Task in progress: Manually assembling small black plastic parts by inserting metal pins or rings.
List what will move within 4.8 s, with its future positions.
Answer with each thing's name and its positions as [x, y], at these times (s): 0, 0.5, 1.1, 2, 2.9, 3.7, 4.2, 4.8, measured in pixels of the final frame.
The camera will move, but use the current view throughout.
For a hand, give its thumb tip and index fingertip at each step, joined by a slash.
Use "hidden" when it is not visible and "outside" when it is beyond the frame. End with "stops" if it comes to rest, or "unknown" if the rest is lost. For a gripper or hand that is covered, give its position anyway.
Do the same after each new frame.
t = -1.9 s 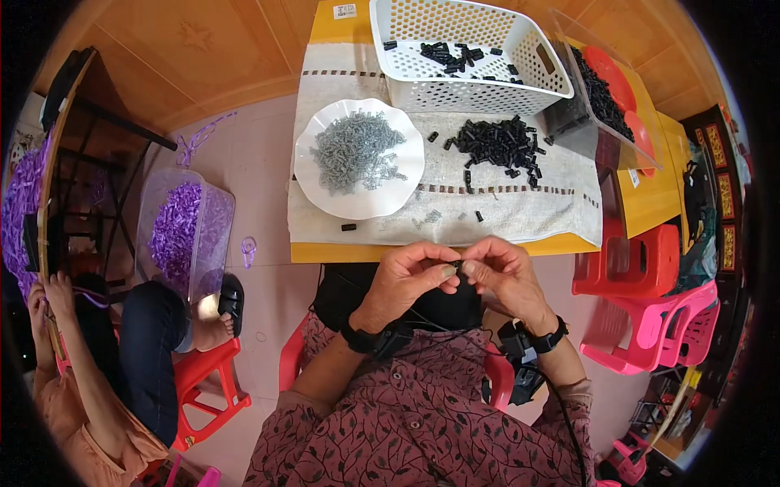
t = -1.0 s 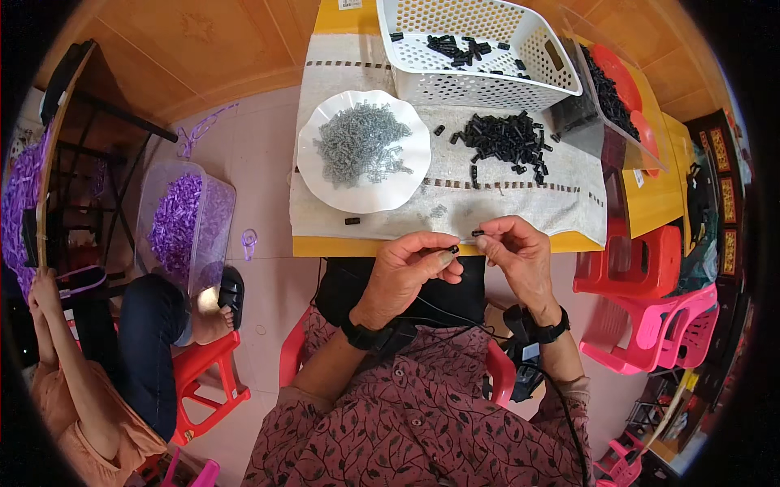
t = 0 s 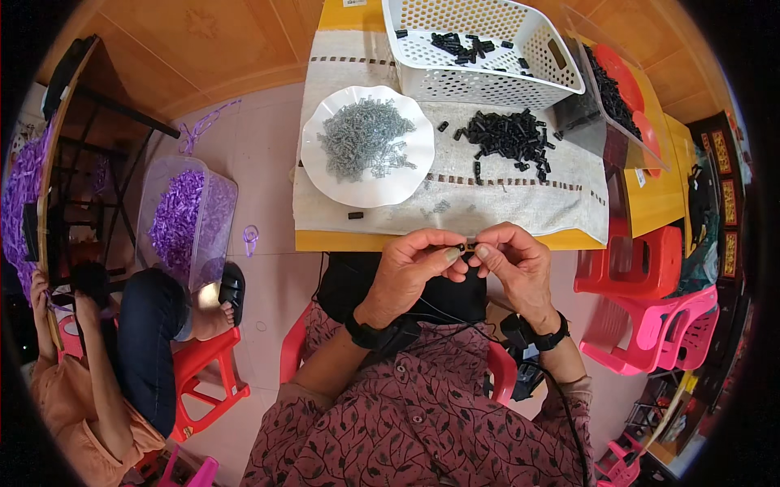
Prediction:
small black plastic tube: [461, 247] [462, 247] [463, 252] [466, 256] [469, 266] [471, 278] [469, 284] [465, 269]
small black plastic plunger: [472, 247] [471, 248] [470, 252] [473, 256] [475, 265] [477, 277] [477, 274] [476, 270]
left hand: [449, 253]/[461, 239] [452, 252]/[462, 240] [455, 257]/[464, 247] [462, 264]/[469, 249] [459, 270]/[468, 257] [461, 283]/[471, 273] [464, 285]/[472, 276] [458, 279]/[467, 263]
right hand: [483, 251]/[480, 240] [482, 251]/[482, 239] [478, 258]/[481, 248] [483, 262]/[492, 255] [480, 270]/[488, 264] [483, 278]/[489, 270] [476, 281]/[484, 273] [488, 273]/[484, 263]

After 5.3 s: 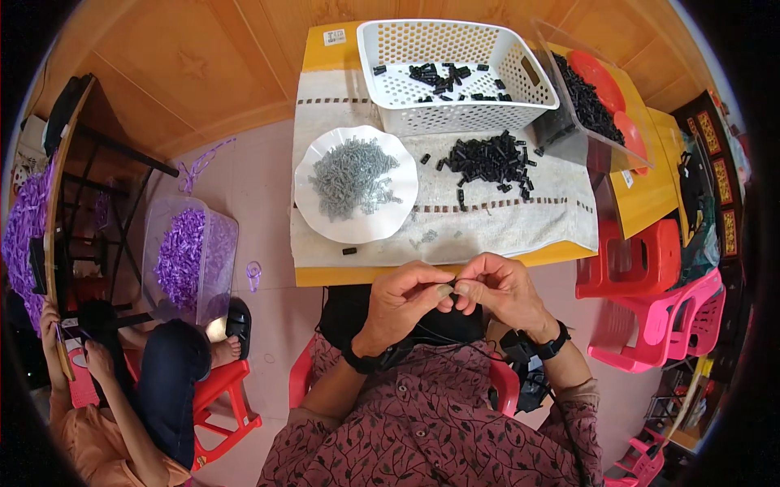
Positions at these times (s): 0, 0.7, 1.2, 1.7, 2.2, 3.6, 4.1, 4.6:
small black plastic tube: [459, 195] [459, 195] [459, 195] [463, 234] [439, 261] hidden hidden hidden
left hand: [443, 290]/[450, 277] [434, 274]/[443, 259] unknown
right hand: [464, 286]/[461, 281] [501, 116]/[498, 117] [472, 197]/[462, 190] [468, 240]/[470, 234] [449, 267]/[452, 259] [404, 199]/[404, 190] [410, 199]/[412, 194] [443, 220]/[439, 216]

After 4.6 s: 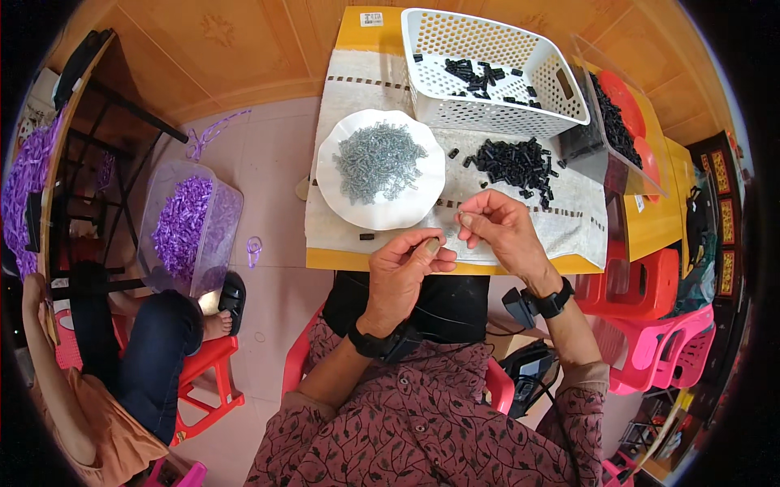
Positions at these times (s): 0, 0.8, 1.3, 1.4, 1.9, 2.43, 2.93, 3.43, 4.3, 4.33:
small black plastic tube: hidden [469, 260] [472, 275] [473, 279] [462, 265] [456, 256] [458, 257] [475, 260] stops
small black plastic plunger: [483, 206] [483, 206] [483, 206] [483, 206] [483, 206] [480, 207] [488, 228] [486, 262] [484, 268] [484, 268]
small metal spring: [459, 217] [471, 264] hidden hidden hidden hidden hidden hidden hidden hidden
left hand: [430, 244]/[439, 231] [457, 266]/[466, 251] [463, 279]/[470, 269] [464, 282]/[471, 272] [454, 267]/[464, 259] [446, 260]/[459, 249] [448, 256]/[462, 246] [460, 264]/[475, 250] [459, 265]/[473, 259] [459, 265]/[474, 260]
right hand: [466, 217]/[462, 213] [483, 268]/[478, 260] [483, 279]/[483, 275] [483, 282]/[484, 279] [469, 268]/[473, 269] [486, 214]/[491, 209] [492, 233]/[489, 228] [495, 267]/[489, 255] [494, 274]/[491, 263] [494, 274]/[491, 263]

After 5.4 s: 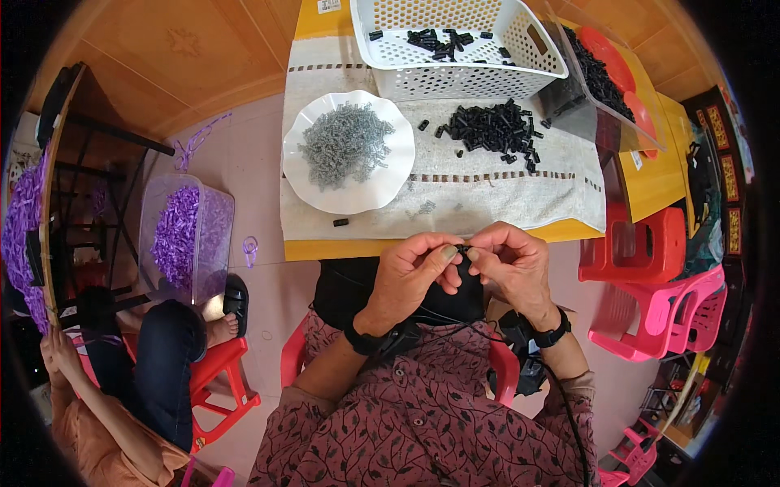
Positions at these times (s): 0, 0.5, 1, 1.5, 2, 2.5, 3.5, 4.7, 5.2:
small black plastic tube: [459, 248] [459, 253] [462, 254] [462, 258] [466, 265] [463, 271] [461, 256] [449, 249] [488, 49]
small black plastic plunger: [467, 248] [464, 253] [467, 254] [466, 258] [470, 265] [467, 271] [468, 258] hidden hidden
left hand: [449, 251]/[460, 243] [448, 254]/[459, 248] [450, 253]/[463, 249] [453, 259]/[464, 254] [455, 264]/[465, 260] [456, 270]/[467, 266] [452, 260]/[465, 252] [438, 250]/[450, 243] [433, 242]/[446, 235]
right hand: [476, 254]/[474, 244] [476, 258]/[475, 254] [477, 259]/[477, 253] [480, 263]/[478, 262] [479, 266]/[482, 260] [474, 272]/[479, 270] [484, 248]/[472, 252] [465, 254]/[461, 249] [508, 61]/[499, 61]

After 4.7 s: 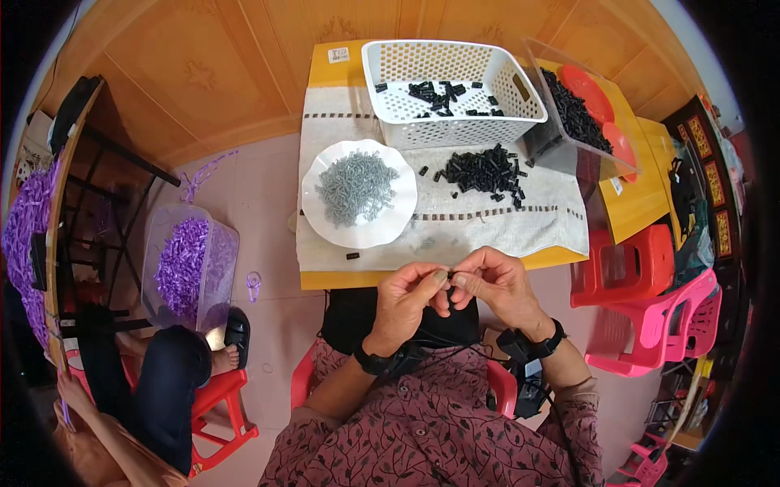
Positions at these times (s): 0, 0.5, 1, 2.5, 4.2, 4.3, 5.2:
small black plastic tube: [448, 275] [479, 103] hidden hidden hidden hidden hidden
small black plastic plunger: [455, 195] [455, 195] [455, 195] [443, 263] hidden hidden hidden
small black plastic tube: hidden hidden hidden hidden [471, 225] [471, 228] [471, 255]
left hand: [439, 276]/[448, 270] [434, 270]/[445, 264] [436, 272]/[448, 268] [438, 264]/[441, 260] [456, 264]/[455, 265] [456, 264]/[455, 263] [457, 259]/[462, 251]
right hand: [463, 278]/[458, 274] [495, 113]/[488, 112] [464, 199]/[463, 190] [456, 266]/[453, 248] [478, 233]/[475, 226] [478, 235]/[476, 227] [477, 263]/[480, 241]

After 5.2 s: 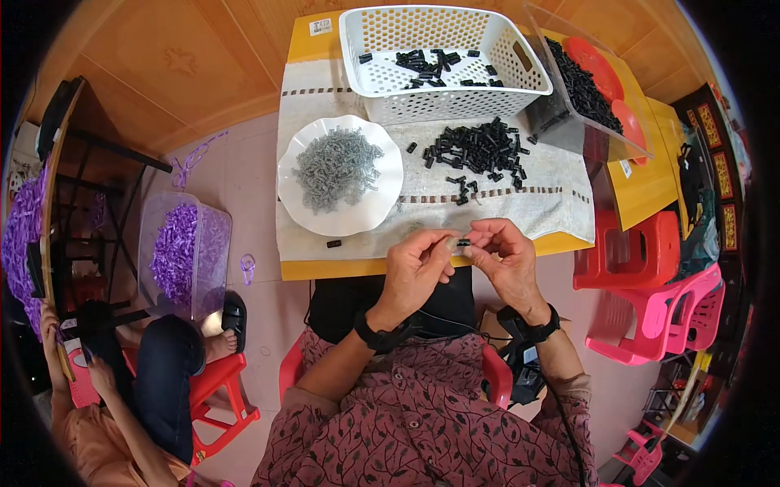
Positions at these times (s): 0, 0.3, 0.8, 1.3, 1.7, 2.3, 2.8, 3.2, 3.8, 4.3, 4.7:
small black plastic tube: [463, 242] [452, 260] [442, 265] [438, 266] hidden hidden hidden [394, 245] [422, 260] [431, 270] [442, 292]
left hand: [448, 247]/[453, 237] [443, 264]/[450, 256] [430, 266]/[443, 257] [428, 264]/[436, 255] [427, 266]/[435, 261] [407, 259]/[413, 247] [389, 251]/[394, 236] [387, 254]/[395, 235] [414, 269]/[423, 251] [424, 275]/[432, 261] [433, 291]/[441, 279]
right hand: [470, 251]/[474, 226] [458, 270]/[460, 248] [453, 278]/[458, 250] [448, 272]/[447, 267] [439, 277]/[438, 269] [430, 235]/[424, 225] [385, 191]/[389, 186] [397, 190]/[403, 184] [441, 259]/[435, 252] [445, 270]/[441, 264] [450, 290]/[455, 280]

